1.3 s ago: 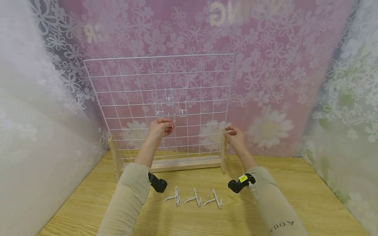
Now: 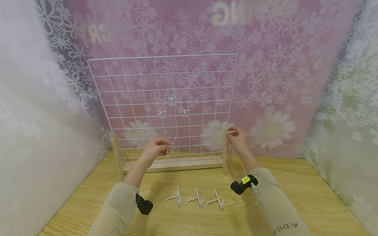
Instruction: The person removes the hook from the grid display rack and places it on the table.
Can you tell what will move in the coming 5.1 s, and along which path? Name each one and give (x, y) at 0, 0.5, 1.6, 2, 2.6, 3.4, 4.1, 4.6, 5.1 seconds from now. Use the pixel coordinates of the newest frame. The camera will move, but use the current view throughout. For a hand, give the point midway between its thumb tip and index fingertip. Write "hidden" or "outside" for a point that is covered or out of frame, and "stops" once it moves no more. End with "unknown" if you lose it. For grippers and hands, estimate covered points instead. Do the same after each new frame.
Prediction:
white metal display hook: (171, 144) (168, 147) (163, 151) (163, 151) (161, 163) (156, 175) (159, 188) (157, 192) (157, 193)
left hand: (174, 146) (170, 150) (166, 153) (166, 154) (163, 164) (158, 179) (157, 188) (157, 194) (157, 194)

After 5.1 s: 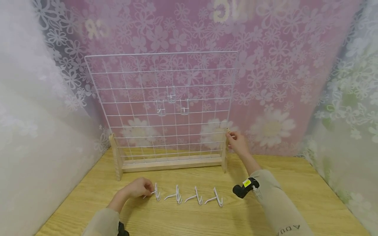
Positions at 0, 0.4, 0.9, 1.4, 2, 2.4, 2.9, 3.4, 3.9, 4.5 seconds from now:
left hand: (156, 193) (156, 189) (158, 179) (158, 176) (162, 162) (164, 149) (161, 130) (161, 118) (162, 109) (167, 108)

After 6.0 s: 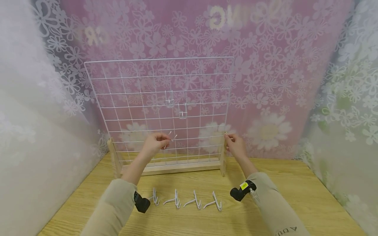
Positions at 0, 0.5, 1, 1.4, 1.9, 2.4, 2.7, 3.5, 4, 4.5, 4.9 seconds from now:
white metal display hook: (172, 138) (187, 154) (197, 171) (204, 182) (211, 194) (215, 204) (215, 212) (214, 224) (212, 223) stops
left hand: (175, 141) (188, 156) (198, 172) (206, 184) (211, 194) (214, 205) (215, 213) (213, 222) (212, 223) (212, 225) (208, 220)

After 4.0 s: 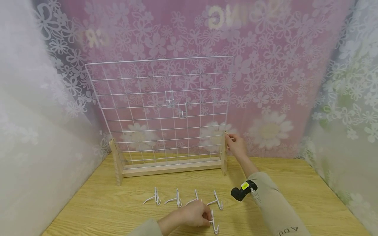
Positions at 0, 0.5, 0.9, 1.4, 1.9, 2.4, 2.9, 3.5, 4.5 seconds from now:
left hand: (213, 222) (213, 224) (209, 218) (200, 206) (189, 185) (177, 168) (173, 149) (174, 130) (183, 112)

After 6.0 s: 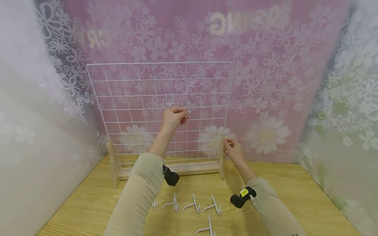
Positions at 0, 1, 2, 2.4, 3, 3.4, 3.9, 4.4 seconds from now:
white metal display hook: (186, 111) (196, 124) (193, 146) (192, 157) (192, 167) (188, 173) (187, 187) (185, 201)
left hand: (192, 112) (198, 126) (196, 148) (193, 159) (192, 170) (189, 176) (188, 190) (186, 202)

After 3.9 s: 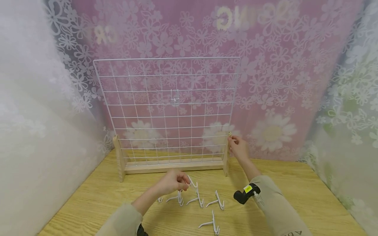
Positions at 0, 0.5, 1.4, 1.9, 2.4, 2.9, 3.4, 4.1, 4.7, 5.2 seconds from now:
white metal display hook: (191, 182) (189, 196) (188, 217) stops
left hand: (192, 185) (190, 197) (189, 217) (190, 217) (190, 218) (188, 212) (186, 194) (177, 169) (170, 149) (171, 136)

